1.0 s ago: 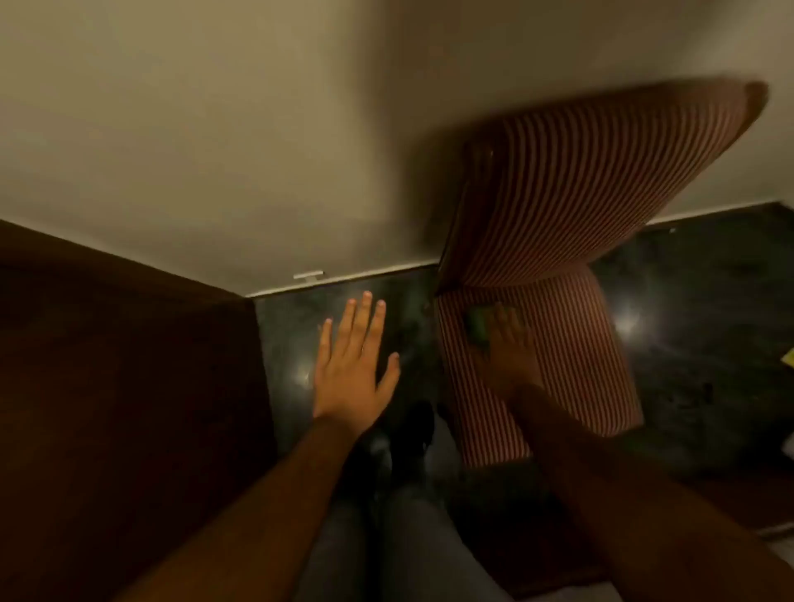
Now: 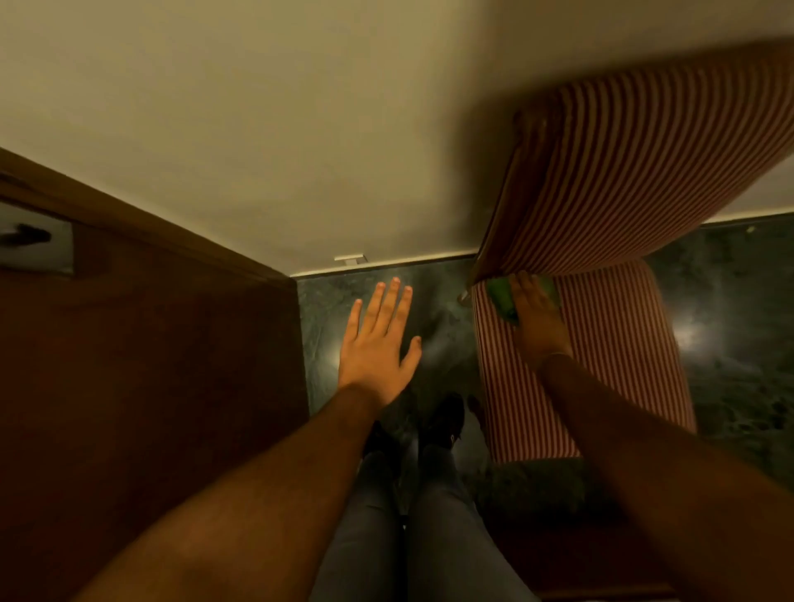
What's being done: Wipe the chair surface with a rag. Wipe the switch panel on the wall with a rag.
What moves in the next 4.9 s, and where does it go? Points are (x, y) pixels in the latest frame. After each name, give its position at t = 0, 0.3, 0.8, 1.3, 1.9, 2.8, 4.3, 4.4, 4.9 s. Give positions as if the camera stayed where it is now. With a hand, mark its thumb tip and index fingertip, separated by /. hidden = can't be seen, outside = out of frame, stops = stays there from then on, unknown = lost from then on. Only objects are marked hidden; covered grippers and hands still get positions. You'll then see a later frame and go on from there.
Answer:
green rag: (517, 297) (503, 268) (481, 50) hidden outside outside outside outside outside
left hand: (415, 336)/(401, 284) (403, 308)/(377, 247) (226, 145)/outside unknown
right hand: (526, 318)/(520, 275) (501, 298)/(501, 246) (490, 146)/outside unknown

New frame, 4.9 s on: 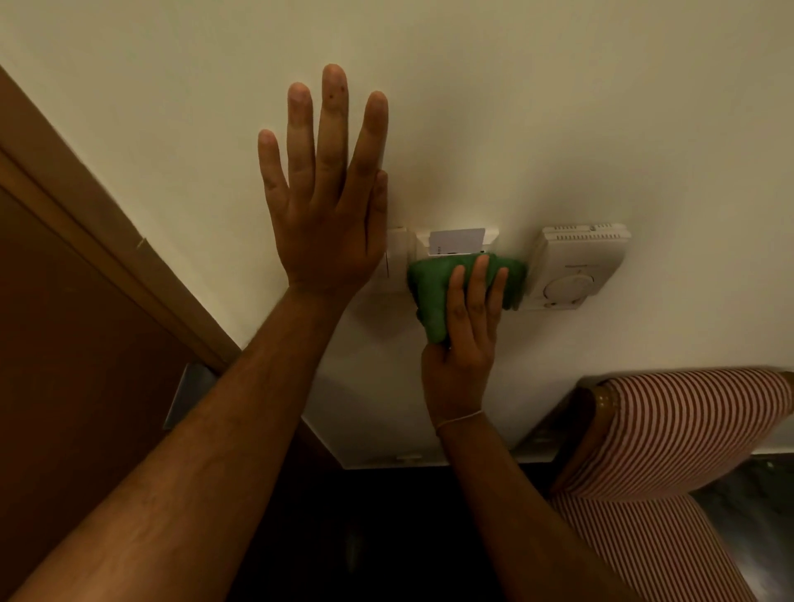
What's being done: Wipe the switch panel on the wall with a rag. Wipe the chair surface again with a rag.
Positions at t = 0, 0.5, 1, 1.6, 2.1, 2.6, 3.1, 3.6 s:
green rag: (459, 290) (474, 286) (428, 313) (425, 308) (457, 283) (440, 302) outside (741, 386)
left hand: (360, 166)/(345, 99) (365, 168)/(350, 100) (363, 170)/(344, 93) (365, 173)/(348, 101) (365, 170)/(350, 96) (373, 173)/(356, 93) (416, 54)/outside (625, 427)/(610, 363)
right hand: (451, 303)/(471, 267) (469, 308)/(495, 268) (432, 326)/(427, 292) (434, 320)/(425, 285) (451, 296)/(468, 254) (446, 323)/(439, 275) (752, 35)/outside (726, 423)/(730, 367)

